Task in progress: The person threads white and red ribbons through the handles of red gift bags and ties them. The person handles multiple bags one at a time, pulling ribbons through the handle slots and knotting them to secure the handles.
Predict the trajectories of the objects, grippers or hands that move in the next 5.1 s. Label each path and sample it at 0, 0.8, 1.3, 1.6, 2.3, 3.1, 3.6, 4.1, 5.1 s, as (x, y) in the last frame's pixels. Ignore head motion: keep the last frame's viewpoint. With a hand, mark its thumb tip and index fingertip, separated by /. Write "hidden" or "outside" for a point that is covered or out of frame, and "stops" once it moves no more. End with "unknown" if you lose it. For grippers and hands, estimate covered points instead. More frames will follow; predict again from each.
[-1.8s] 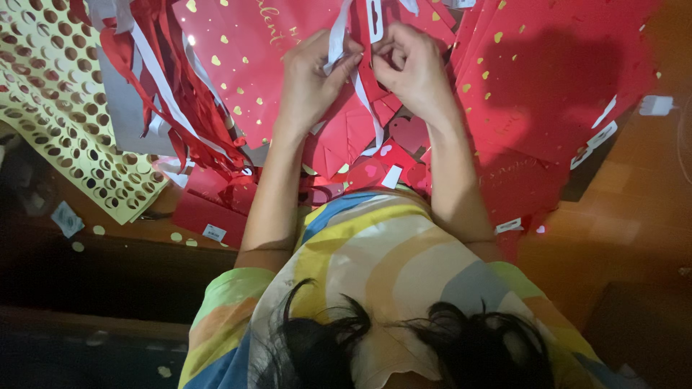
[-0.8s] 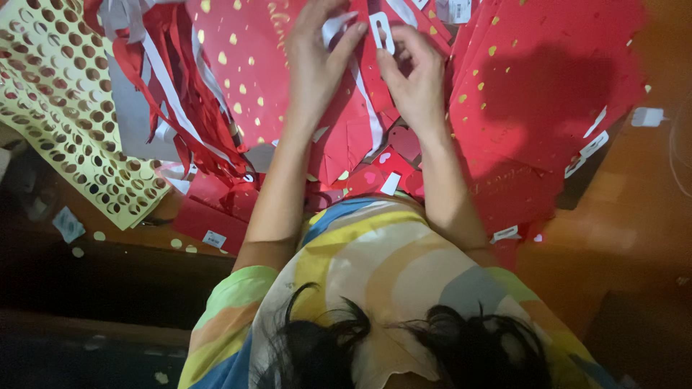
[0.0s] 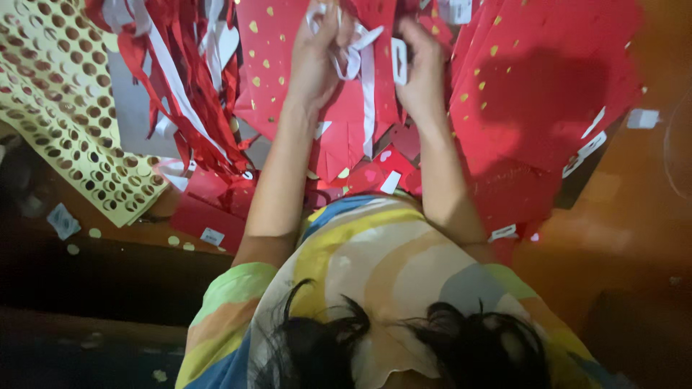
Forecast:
red Valentine gift bag with gold hearts: (290, 54) (302, 55) (302, 57) (302, 58) (303, 54) (532, 74) stops
white ribbon: (355, 59) (356, 81) (359, 85) (363, 83) (359, 84) (195, 86) (193, 70) stops
red Valentine gift bag with gold hearts: hidden hidden hidden hidden hidden (347, 74) (347, 74) (327, 64) (343, 58)
white ribbon: hidden hidden hidden hidden hidden (405, 17) (405, 17) (405, 17) (366, 25)
left hand: outside/(341, 11) (378, 31)/(378, 12) (373, 23)/(379, 19) (370, 20)/(374, 17) (355, 16)/(358, 13) (132, 22)/(117, 6) (249, 6)/outside (392, 23)/(393, 7) (336, 18)/(325, 10)
right hand: (382, 44)/(387, 37) (398, 21)/(401, 12) (405, 20)/(405, 13) (396, 24)/(397, 14) (396, 32)/(398, 12) (649, 52)/(673, 28) (433, 42)/(439, 18) (408, 47)/(416, 18) (382, 46)/(404, 0)

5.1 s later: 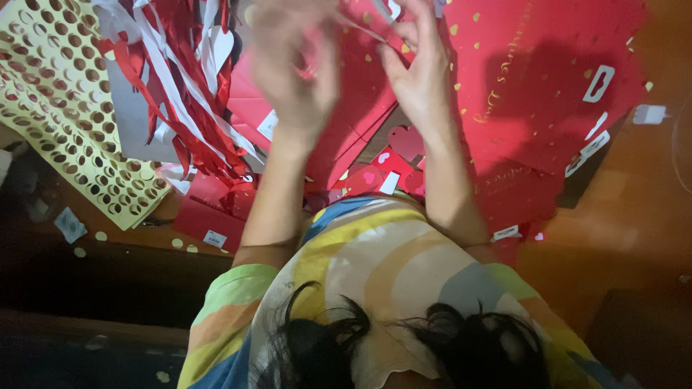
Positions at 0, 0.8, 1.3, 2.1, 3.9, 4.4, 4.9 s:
red Valentine gift bag with gold hearts: (341, 59) (306, 39) (303, 36) (300, 35) (305, 35) stops
white ribbon: (362, 27) (388, 18) (363, 37) (362, 39) hidden hidden (388, 9)
left hand: (332, 20)/(321, 12) (383, 19)/(374, 17) (363, 40)/(365, 27) (361, 45)/(366, 33) unknown
right hand: (381, 46)/(402, 1) (416, 32)/(415, 8) (384, 52)/(385, 32) (373, 42)/(378, 33) (407, 7)/outside outside (411, 11)/(410, 4)

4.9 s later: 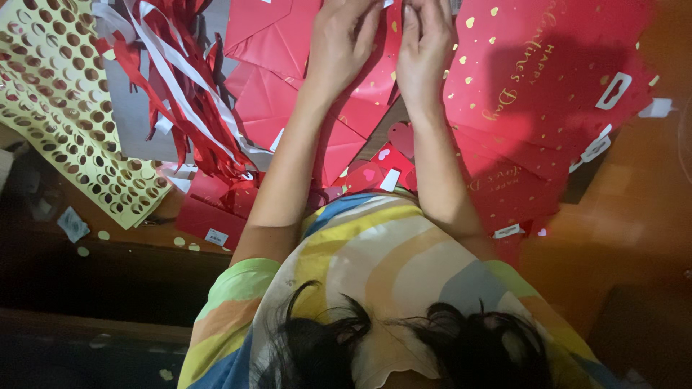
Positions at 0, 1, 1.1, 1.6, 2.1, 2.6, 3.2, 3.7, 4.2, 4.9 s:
red Valentine gift bag with gold hearts: (305, 32) (304, 34) (304, 33) (335, 37) (350, 24) (327, 32) (326, 41) stops
white ribbon: (387, 3) (371, 14) (374, 15) (356, 47) (328, 71) (268, 141) (333, 108) (351, 60) (341, 64) (286, 41)
red ribbon with white tag: hidden hidden hidden hidden (435, 15) (401, 16) (400, 22) (383, 23) (381, 28) (377, 30)
left hand: outside (387, 4)/(389, 0) (390, 6)/(392, 6) outside (304, 86)/(308, 79) (395, 55)/(374, 54) (351, 59)/(365, 54) (384, 58)/(382, 58) (380, 60)/(375, 59) (322, 33)/(304, 16)
right hand: (411, 5)/outside outside outside outside (416, 83)/(411, 68) (413, 67)/(406, 73) (423, 35)/(411, 51) (399, 50)/(390, 21) (400, 59)/(403, 16) (404, 36)/outside

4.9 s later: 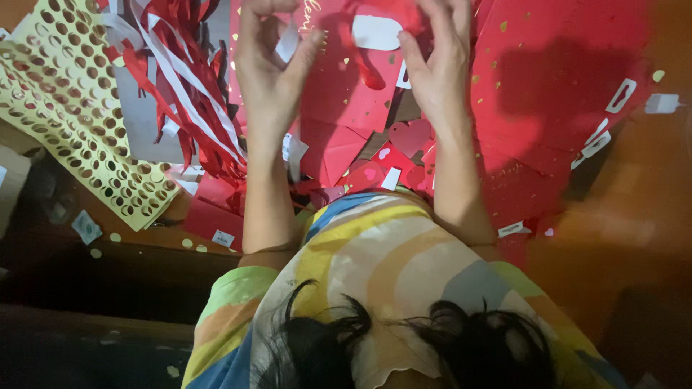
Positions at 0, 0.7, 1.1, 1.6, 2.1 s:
red Valentine gift bag with gold hearts: (322, 54) (304, 37) (293, 40) stops
white ribbon: (287, 45) (365, 65) (348, 39) (347, 35) (352, 38)
red ribbon with white tag: (376, 32) (366, 21) (360, 8) stops
left hand: (321, 36)/(304, 21) (369, 66)/(371, 54) (369, 34)/(365, 32) (371, 29)/(368, 34) (378, 32)/(376, 34)
right hand: (403, 37)/outside (444, 21)/outside (393, 46)/(393, 32) (388, 41)/(389, 36) (391, 35)/(401, 26)

